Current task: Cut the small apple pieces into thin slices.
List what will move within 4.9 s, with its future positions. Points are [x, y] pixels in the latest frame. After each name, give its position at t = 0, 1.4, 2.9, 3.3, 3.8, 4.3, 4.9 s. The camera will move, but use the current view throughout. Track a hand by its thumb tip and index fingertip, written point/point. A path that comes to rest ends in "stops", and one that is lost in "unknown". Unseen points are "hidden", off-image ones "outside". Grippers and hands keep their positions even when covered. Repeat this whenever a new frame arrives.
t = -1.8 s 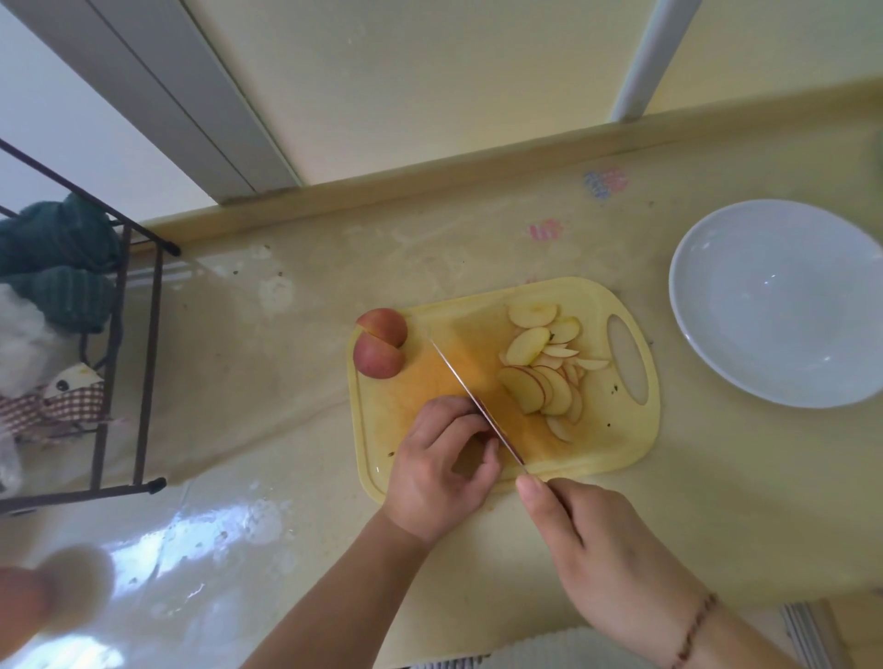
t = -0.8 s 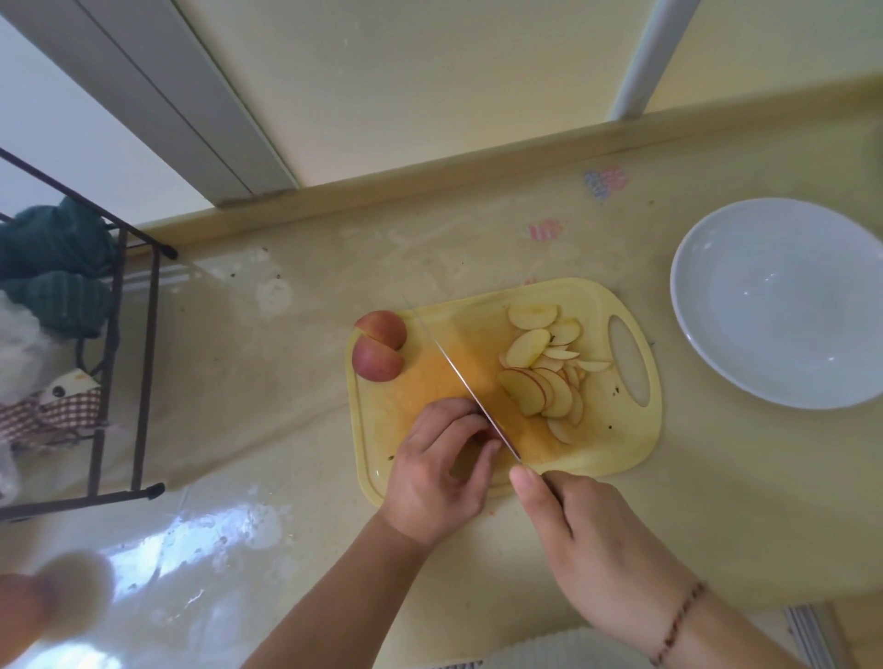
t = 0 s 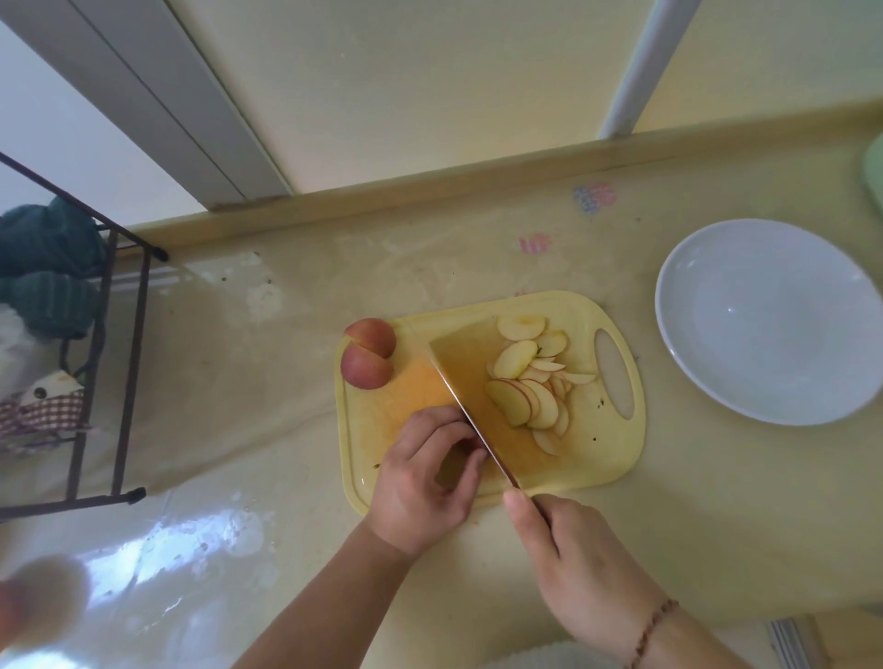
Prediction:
cleaver knife with wooden handle: [477, 428] [466, 383] [478, 428] [473, 442] [467, 440] [463, 433] [452, 420]
left hand: [478, 444]/[474, 426] [470, 456]/[455, 452] [484, 466]/[470, 438] [479, 461]/[469, 438] [481, 463]/[473, 437] stops
right hand: [514, 490]/[534, 548] [535, 472]/[556, 499] [538, 501]/[577, 551] [538, 530]/[586, 576] [529, 531]/[580, 583] [527, 513]/[561, 575] [518, 507]/[543, 560]

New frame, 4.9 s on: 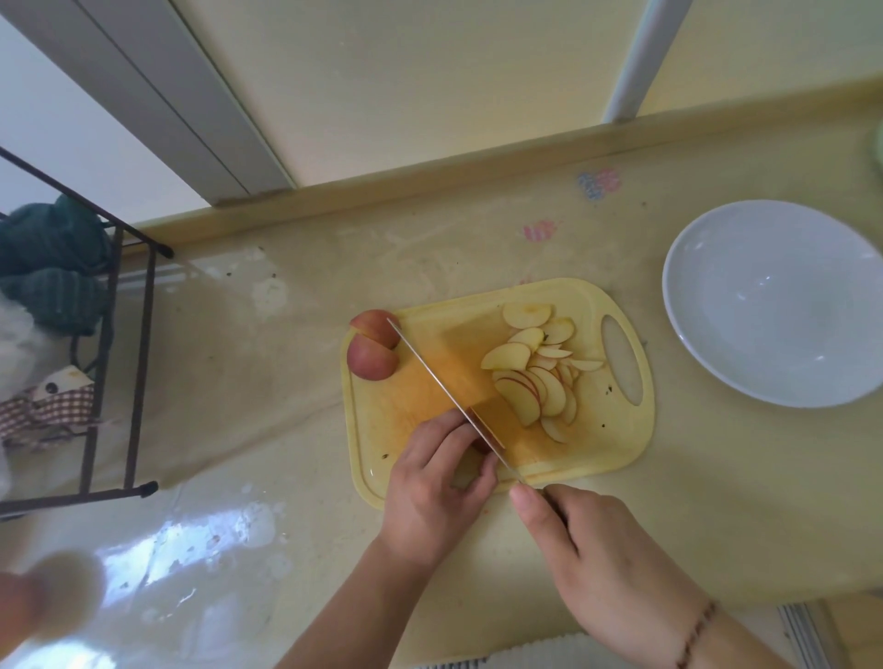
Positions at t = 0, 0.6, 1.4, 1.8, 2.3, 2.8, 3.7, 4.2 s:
cleaver knife with wooden handle: [459, 407] [453, 395] [481, 419] [513, 353] [508, 377] [481, 364] [502, 408] [501, 406]
red apple quarter: [480, 436] [481, 436] [482, 435] [488, 437] [464, 421] [497, 430] stops
left hand: [492, 448]/[483, 421] [495, 451]/[485, 420] [488, 447]/[479, 427] [496, 444]/[487, 425] [454, 399]/[445, 404] [500, 449]/[484, 437] [497, 435]/[495, 419] [496, 435]/[494, 419]
right hand: [527, 491]/[553, 544] [515, 476]/[534, 527] [532, 493]/[563, 551] [562, 404]/[587, 472] [559, 438]/[588, 499] [531, 428]/[548, 495] [568, 490]/[584, 537] [569, 490]/[584, 544]

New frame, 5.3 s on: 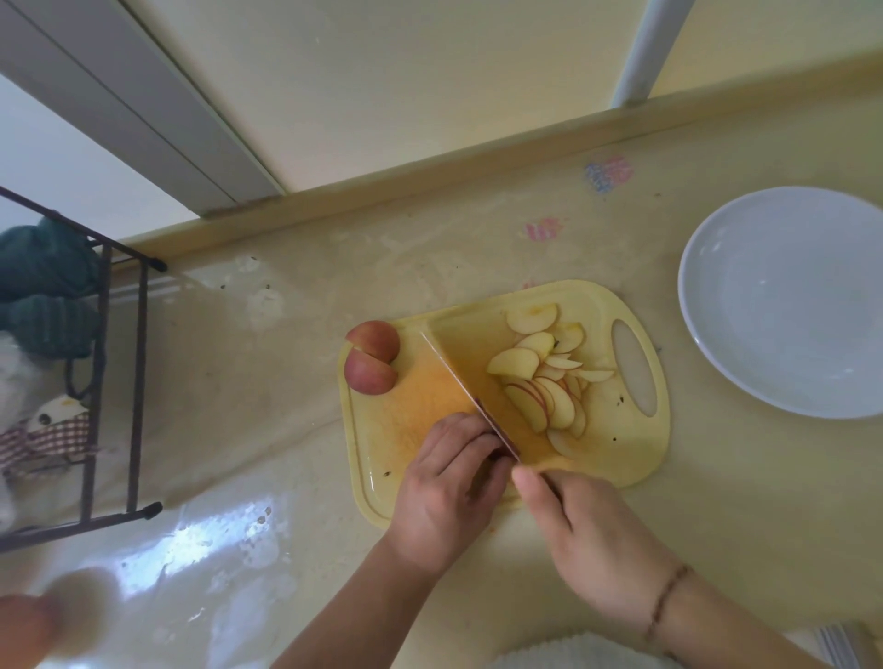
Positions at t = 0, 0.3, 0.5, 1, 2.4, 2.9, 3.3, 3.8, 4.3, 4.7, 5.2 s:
cleaver knife with wooden handle: [476, 403] [486, 381] [484, 410] [483, 406] [488, 423] [478, 404] [480, 415] [480, 425] [475, 411] [484, 413] [475, 421]
right hand: [525, 469]/[546, 527] [547, 455]/[582, 523] [548, 503]/[587, 560] [545, 496]/[578, 559] [549, 513]/[583, 576] [534, 486]/[565, 545] [543, 505]/[580, 569] [541, 521]/[575, 577] [532, 501]/[562, 556] [549, 508]/[581, 565] [531, 510]/[560, 569]

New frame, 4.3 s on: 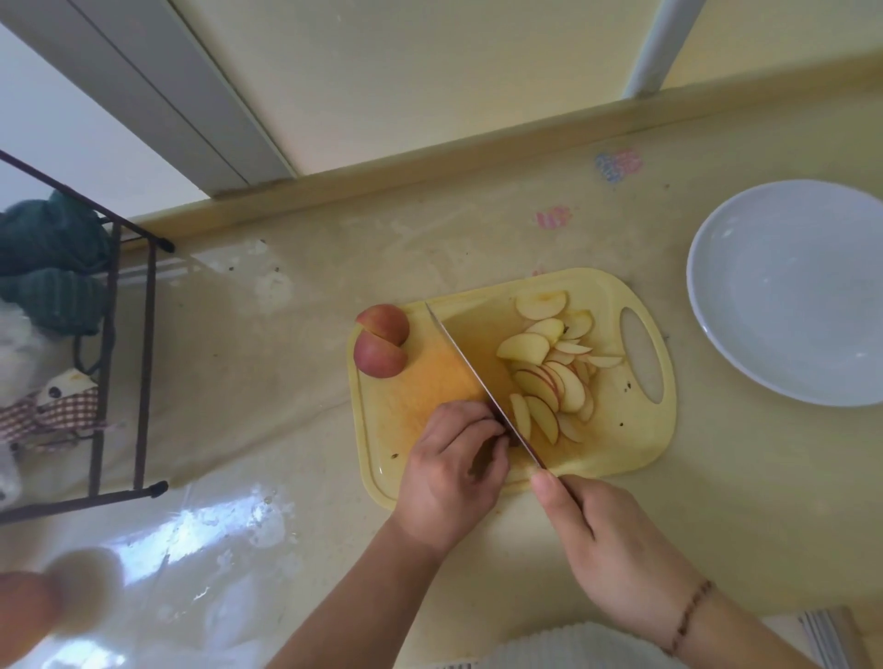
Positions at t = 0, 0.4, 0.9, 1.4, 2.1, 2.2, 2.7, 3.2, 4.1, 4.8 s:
cleaver knife with wooden handle: [487, 392] [497, 392] [487, 401] [495, 384] [490, 423] [483, 410] [506, 359] [502, 379] [509, 451] [578, 488]
left hand: [500, 433]/[497, 423] [494, 435]/[494, 431] [495, 434]/[496, 428] [490, 438]/[489, 436] [489, 436]/[491, 428] [487, 436]/[489, 430] [496, 431]/[492, 427] [445, 444]/[445, 429] [564, 415]/[533, 369] [410, 342]/[386, 294]
right hand: [544, 478]/[572, 535] [564, 483]/[591, 543] [544, 486]/[570, 547] [557, 464]/[582, 533] [541, 506]/[572, 561] [539, 497]/[565, 554] [556, 419]/[587, 482] [591, 468]/[634, 507] [570, 496]/[603, 445] [655, 564]/[730, 551]

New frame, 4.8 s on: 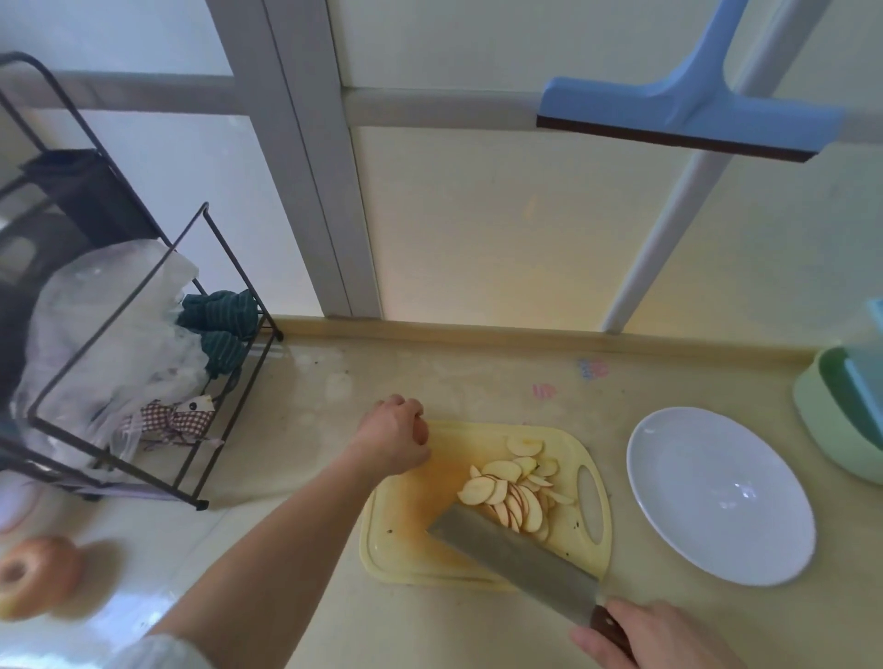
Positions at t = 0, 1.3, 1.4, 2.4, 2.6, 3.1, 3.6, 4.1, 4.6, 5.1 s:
cleaver knife with wooden handle: [521, 561] [459, 494] [462, 497] [463, 501] [464, 500] [460, 483] [457, 484] [468, 466] [456, 487] [452, 486]
red apple quarter: [417, 429] [455, 524] [455, 523] [454, 534] stops
left hand: [427, 445]/[418, 408] [461, 556]/[454, 511] [465, 554]/[451, 501] [466, 539]/[464, 522] stops
right hand: [562, 619]/[617, 635] [484, 552]/[502, 620] [491, 548]/[510, 613] [497, 564]/[517, 627] [496, 562]/[516, 627] [487, 547]/[509, 612] [483, 540]/[498, 602] [491, 518]/[507, 581] [485, 547]/[501, 616] [474, 536]/[487, 600]

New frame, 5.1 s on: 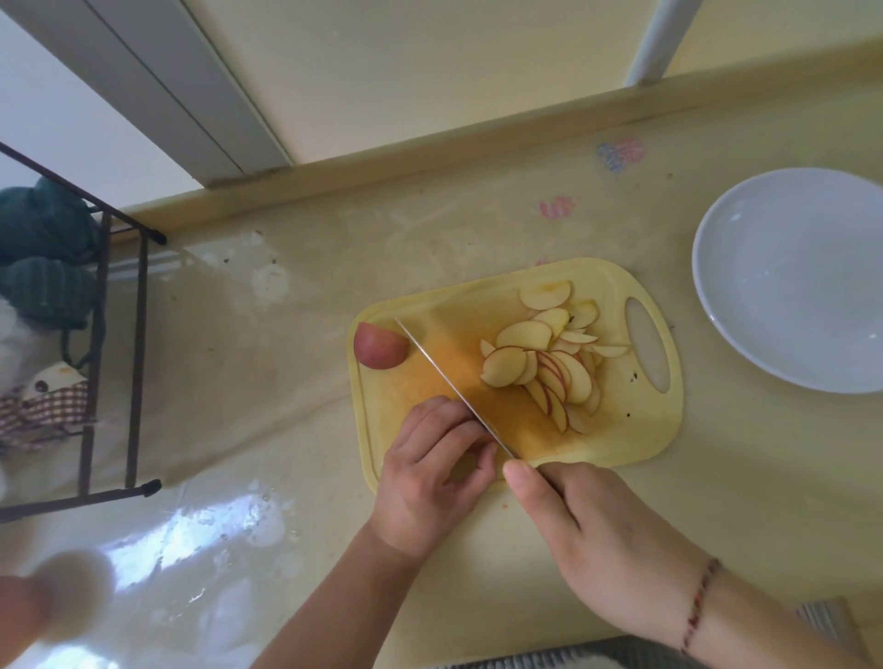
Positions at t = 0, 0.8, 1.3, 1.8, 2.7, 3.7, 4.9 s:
cleaver knife with wooden handle: [462, 397] [469, 347] [464, 385] [459, 394] [467, 389] [472, 393] [472, 341]
right hand: [516, 473]/[550, 533] [524, 407]/[556, 480] [535, 467]/[562, 535] [537, 473]/[588, 532] [527, 452]/[557, 517] [546, 475]/[592, 540] [532, 400]/[566, 468]

